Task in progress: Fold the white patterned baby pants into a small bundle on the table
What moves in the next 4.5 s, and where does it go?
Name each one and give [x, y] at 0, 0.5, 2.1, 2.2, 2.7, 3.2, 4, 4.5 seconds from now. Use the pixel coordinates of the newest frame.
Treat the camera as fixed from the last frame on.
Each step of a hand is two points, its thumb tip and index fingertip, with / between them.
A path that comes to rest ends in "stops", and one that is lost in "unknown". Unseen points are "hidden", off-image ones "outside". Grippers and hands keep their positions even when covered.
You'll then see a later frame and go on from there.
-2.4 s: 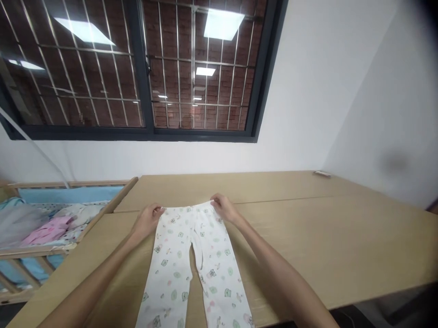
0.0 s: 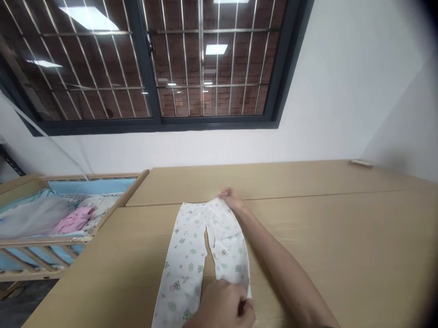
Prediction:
white patterned baby pants: [205, 226] [187, 265] [182, 259] [182, 259] [184, 258] [190, 277] [194, 239] [191, 233]
left hand: [249, 302]/[245, 318] [163, 318]/outside outside/[193, 310] outside/[193, 305] outside/[179, 320] unknown
right hand: [220, 195]/[223, 193] [187, 199]/[187, 196] [186, 209]/[182, 202] [187, 207]/[183, 198] outside/[191, 315] outside [201, 210]/[202, 208] [174, 284]/[161, 262]

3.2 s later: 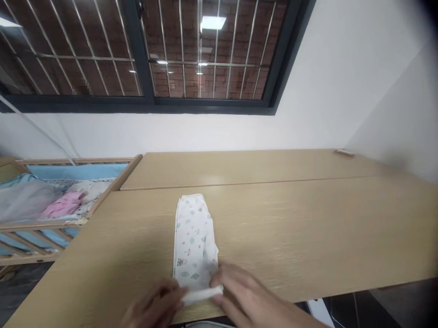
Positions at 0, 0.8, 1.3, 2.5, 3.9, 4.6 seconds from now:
white patterned baby pants: [195, 248] [194, 217] [193, 210] [193, 210] [193, 210] [196, 207]
right hand: [218, 295]/[211, 294] [199, 192]/[200, 190] [177, 256]/[162, 239] [208, 249]/[202, 228] [195, 213]/[192, 198] [205, 219]/[199, 200]

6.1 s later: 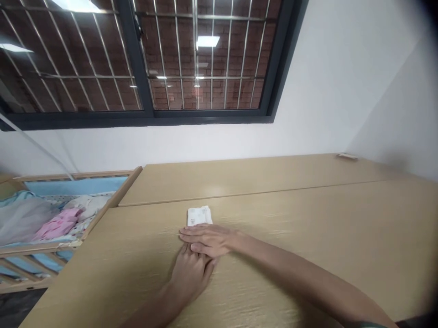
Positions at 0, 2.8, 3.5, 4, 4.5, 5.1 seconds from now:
white patterned baby pants: [200, 218] hidden outside [201, 245] [203, 224] [207, 224]

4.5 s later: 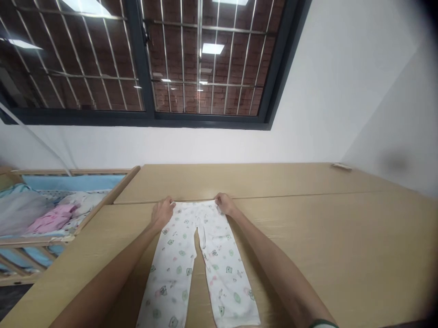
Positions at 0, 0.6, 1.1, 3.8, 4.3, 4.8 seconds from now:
white patterned baby pants: [196, 226] [200, 226] [199, 222] [178, 257] [179, 259] [184, 262]
left hand: [173, 202]/[173, 204] [197, 207]/[195, 206] [260, 307]/[246, 304] unknown

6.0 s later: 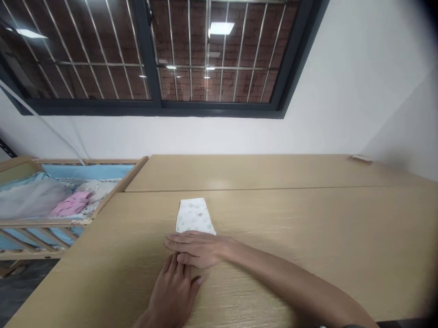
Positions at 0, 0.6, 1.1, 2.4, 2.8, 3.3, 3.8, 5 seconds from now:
left hand: [197, 275]/[191, 260] [192, 267]/[190, 249] [175, 246]/[180, 246] [198, 218]/[193, 199] [192, 227]/[187, 204] [189, 219]/[191, 210] [193, 218]/[187, 212] [190, 219]/[186, 218]
right hand: [177, 258]/[163, 243] [186, 203]/[184, 192] [204, 260]/[199, 235] [196, 214]/[195, 197] [205, 217]/[206, 202] [209, 218]/[201, 207] [201, 199]/[204, 190] [203, 198]/[201, 188]

